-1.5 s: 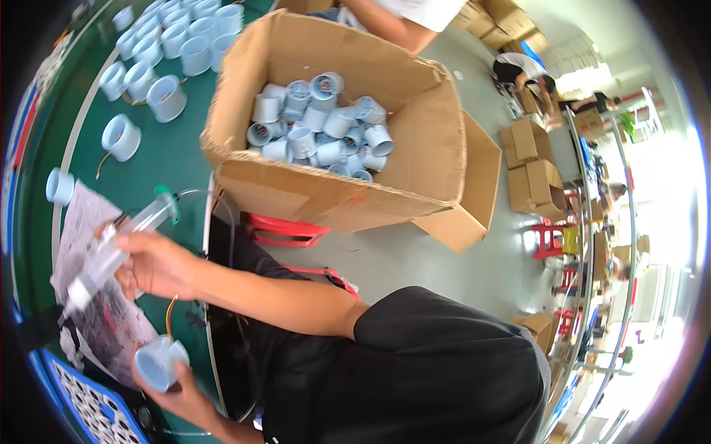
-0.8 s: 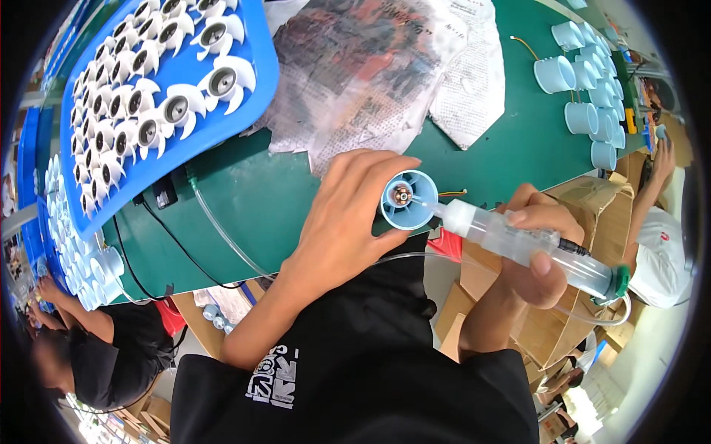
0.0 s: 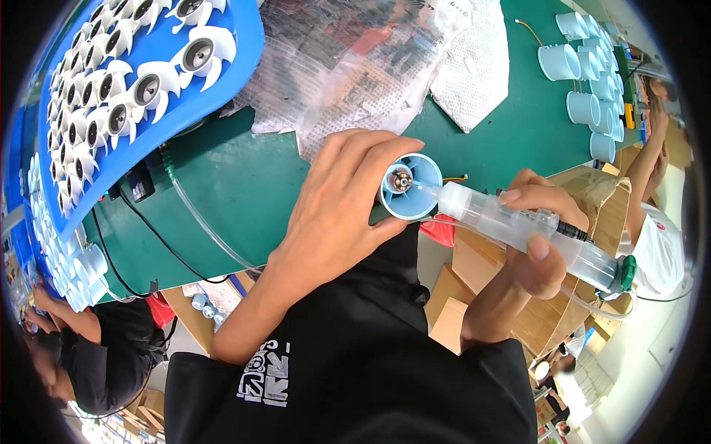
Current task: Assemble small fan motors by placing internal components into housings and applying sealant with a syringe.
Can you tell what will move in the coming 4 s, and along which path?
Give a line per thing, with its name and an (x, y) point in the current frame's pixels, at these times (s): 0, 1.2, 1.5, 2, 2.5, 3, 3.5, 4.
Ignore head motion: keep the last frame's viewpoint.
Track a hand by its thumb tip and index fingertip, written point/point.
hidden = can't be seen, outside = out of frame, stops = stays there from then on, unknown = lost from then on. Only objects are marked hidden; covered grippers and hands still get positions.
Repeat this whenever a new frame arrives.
clear sealant syringe: (524, 231) (550, 160) (475, 92) hidden hidden hidden (452, 68) (452, 68)
light blue fan housing: (411, 185) (412, 182) (422, 180) (416, 170) (417, 170) (411, 175) (403, 180) (409, 181)
white fan rotor: hidden hidden (174, 2) (174, 2) outside (160, 55) (435, 168) (408, 179)
left hand: (398, 209)/(417, 148) (406, 206)/(409, 146) (420, 208)/(418, 147) (416, 196)/(409, 138) (419, 201)/(414, 141) (409, 204)/(404, 148) (401, 202)/(405, 137) (400, 200)/(403, 137)
right hand: (541, 259)/(512, 196) (584, 182)/(558, 150) (520, 113)/(479, 104) (187, 21)/(174, 19) (187, 8)/(180, 8) (226, 107)/(150, 90) (469, 189)/(476, 173) (460, 170)/(462, 165)

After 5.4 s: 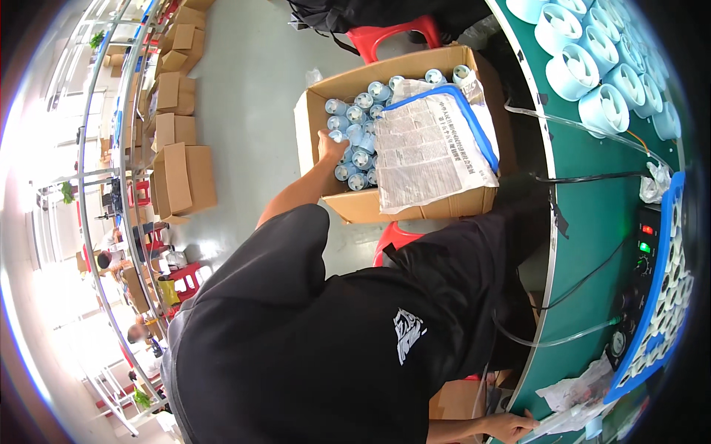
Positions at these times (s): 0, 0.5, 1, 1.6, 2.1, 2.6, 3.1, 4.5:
clear sealant syringe: (572, 418) (572, 418) (572, 418) (572, 418) (572, 418) (542, 432) outside outside
light blue fan housing: (340, 149) (352, 178) hidden hidden hidden hidden hidden hidden
light blue fan housing: hidden hidden hidden outside (560, 442) outside (541, 414) hidden
left hand: (349, 144)/(329, 133) (349, 190)/(341, 174) (347, 173)/(347, 168) (447, 289)/(448, 292) outside/(560, 437) outside (526, 396)/(554, 403) unknown
right hand: (539, 427)/(522, 418) (541, 421)/(528, 410) (519, 414)/(514, 408) outside outside/(524, 443) outside/(538, 430) outside outside

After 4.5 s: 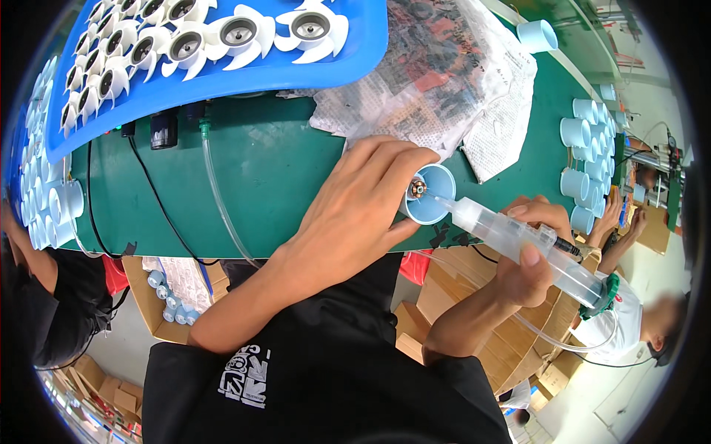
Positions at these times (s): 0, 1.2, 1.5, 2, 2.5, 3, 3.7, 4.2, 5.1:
clear sealant syringe: (528, 246) (523, 237) (523, 238) (524, 240) (521, 238) (513, 148) (471, 129) stops
white fan rotor: outside outside outside outside outside outside outside outside (410, 187)
right hand: (527, 255)/(522, 209) (530, 254)/(522, 200) (530, 252)/(523, 197) (531, 252)/(523, 205) (529, 252)/(520, 203) (539, 168)/(514, 161) outside outside (447, 179)/(443, 186)

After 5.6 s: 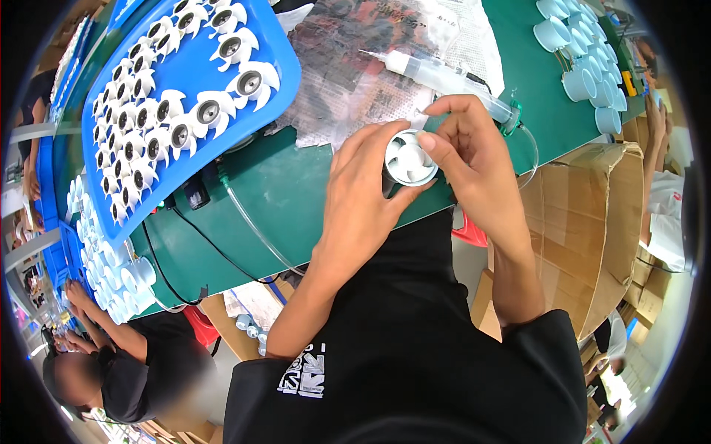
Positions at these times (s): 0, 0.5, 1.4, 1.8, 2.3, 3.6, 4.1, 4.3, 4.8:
clear sealant syringe: (448, 83) (448, 83) (448, 83) (448, 83) (448, 83) (489, 113) (548, 99) (526, 171) (526, 168)
light blue fan housing: (411, 159) (416, 163) (97, 200) hidden hidden hidden hidden hidden hidden
light blue fan housing: (579, 84) (579, 84) hidden hidden (595, 93) (534, 198) (415, 151) stops
white fan rotor: (411, 158) (415, 162) (119, 160) hidden hidden hidden hidden hidden hidden
left hand: (418, 183)/(400, 128) (418, 186)/(407, 130) (139, 203)/(74, 194) (65, 240)/(55, 228) (56, 211)/(53, 203) (519, 226)/(535, 140) (424, 177)/(405, 118) (423, 178)/(410, 120) (425, 177)/(414, 120)
right hand: (427, 133)/(430, 139) (433, 153)/(431, 143) (478, 135)/(474, 166) (456, 156)/(461, 171) (582, 95)/(590, 101) (516, 122)/(492, 78) (591, 127)/(566, 72) (537, 176)/(506, 129) (530, 165)/(510, 128)

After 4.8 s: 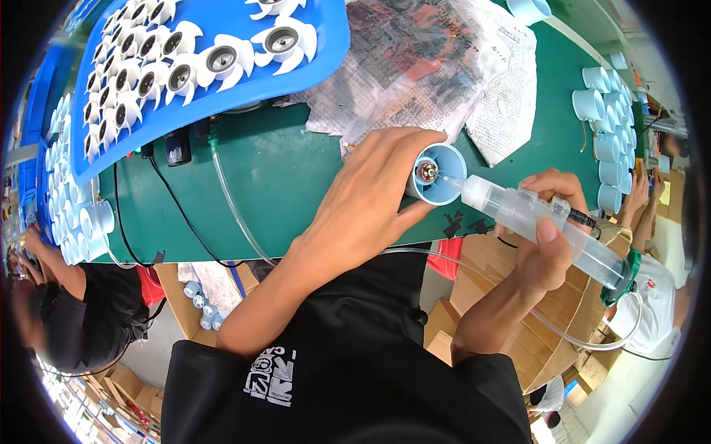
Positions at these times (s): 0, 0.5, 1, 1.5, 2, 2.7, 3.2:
clear sealant syringe: (541, 226) (539, 228) (540, 224) (498, 111) (499, 114) stops
white fan rotor: hidden hidden hidden outside outside (492, 181) (430, 174)
right hand: (546, 226)/(531, 180) (547, 228)/(531, 181) (547, 226)/(535, 176) (539, 138)/(491, 125) outside (520, 182)/(511, 179) (458, 177)/(462, 173)

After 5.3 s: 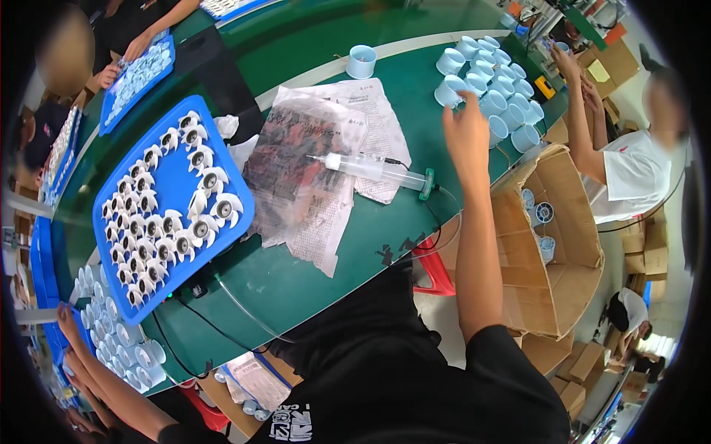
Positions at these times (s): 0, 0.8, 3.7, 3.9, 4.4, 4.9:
clear sealant syringe: (375, 170) (375, 170) (403, 228) (404, 227) (400, 167) hidden
light blue fan housing: (450, 92) (353, 164) hidden hidden (322, 246) (317, 247)
left hand: (80, 300)/(76, 293) (374, 189)/(345, 150) unknown
right hand: (455, 110)/(461, 105) (415, 195)/(402, 185) (408, 235)/(404, 198) (410, 233)/(405, 198) (427, 163)/(413, 168) (208, 153)/(214, 151)

